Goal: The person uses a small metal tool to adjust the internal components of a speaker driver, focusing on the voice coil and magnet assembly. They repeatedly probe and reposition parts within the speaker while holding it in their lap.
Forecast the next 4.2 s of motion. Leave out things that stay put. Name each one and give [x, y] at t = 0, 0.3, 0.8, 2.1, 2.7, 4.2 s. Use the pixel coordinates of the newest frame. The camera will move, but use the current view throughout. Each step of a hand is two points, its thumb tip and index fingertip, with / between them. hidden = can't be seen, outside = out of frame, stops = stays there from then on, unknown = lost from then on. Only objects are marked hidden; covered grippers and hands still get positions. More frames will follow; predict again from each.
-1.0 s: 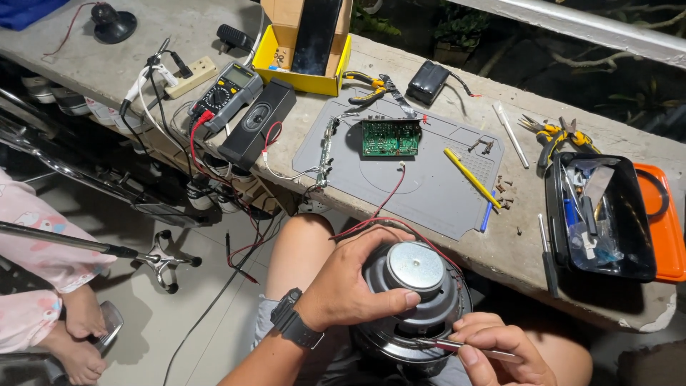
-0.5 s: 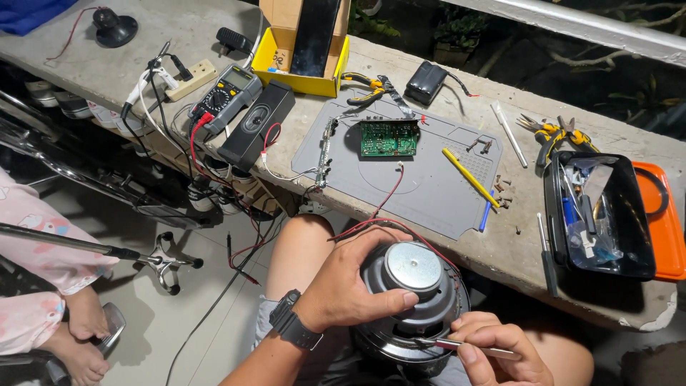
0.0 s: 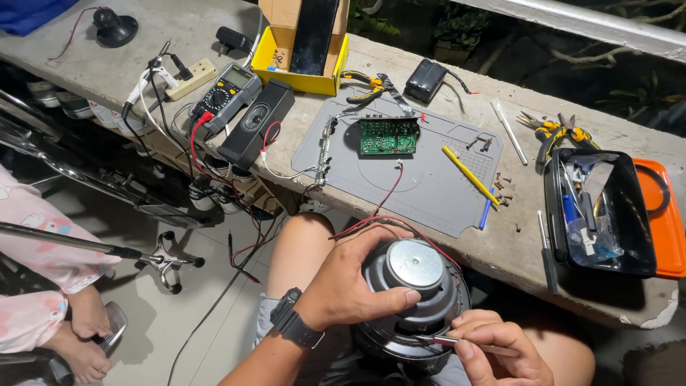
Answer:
round black speaker driver with silver magnet: [413, 298] [413, 297] [415, 299] [399, 234] [370, 213] [406, 216]
metal tweezers: [466, 345] [473, 340] [470, 348] [520, 311] [451, 288] [475, 225]
left hand: [414, 295]/[410, 241] [415, 295]/[409, 241] [416, 305]/[410, 242] [358, 222]/[372, 196] [314, 208]/[383, 180] [416, 228]/[375, 190]
right hand: [461, 340]/[467, 339] [462, 335]/[468, 336] [472, 342]/[474, 343] [525, 321]/[532, 311] [456, 295]/[463, 281] [472, 223]/[480, 219]

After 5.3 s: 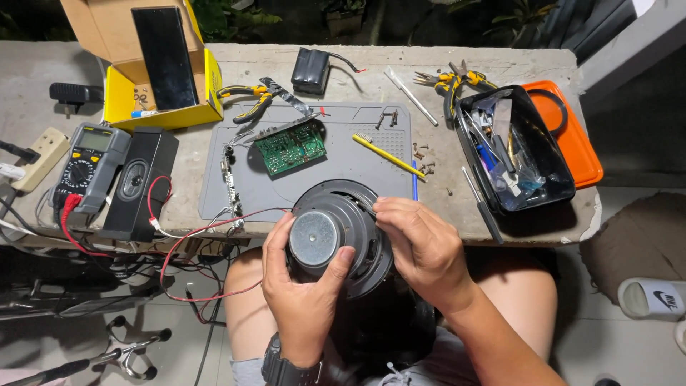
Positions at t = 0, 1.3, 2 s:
metal tweezers: [384, 212] [397, 206] [398, 196]
left hand: [344, 248]/[294, 220] [356, 254]/[302, 221] [357, 254]/[303, 219]
right hand: [383, 221]/[378, 217] [395, 209]/[399, 202] [394, 197]/[398, 192]

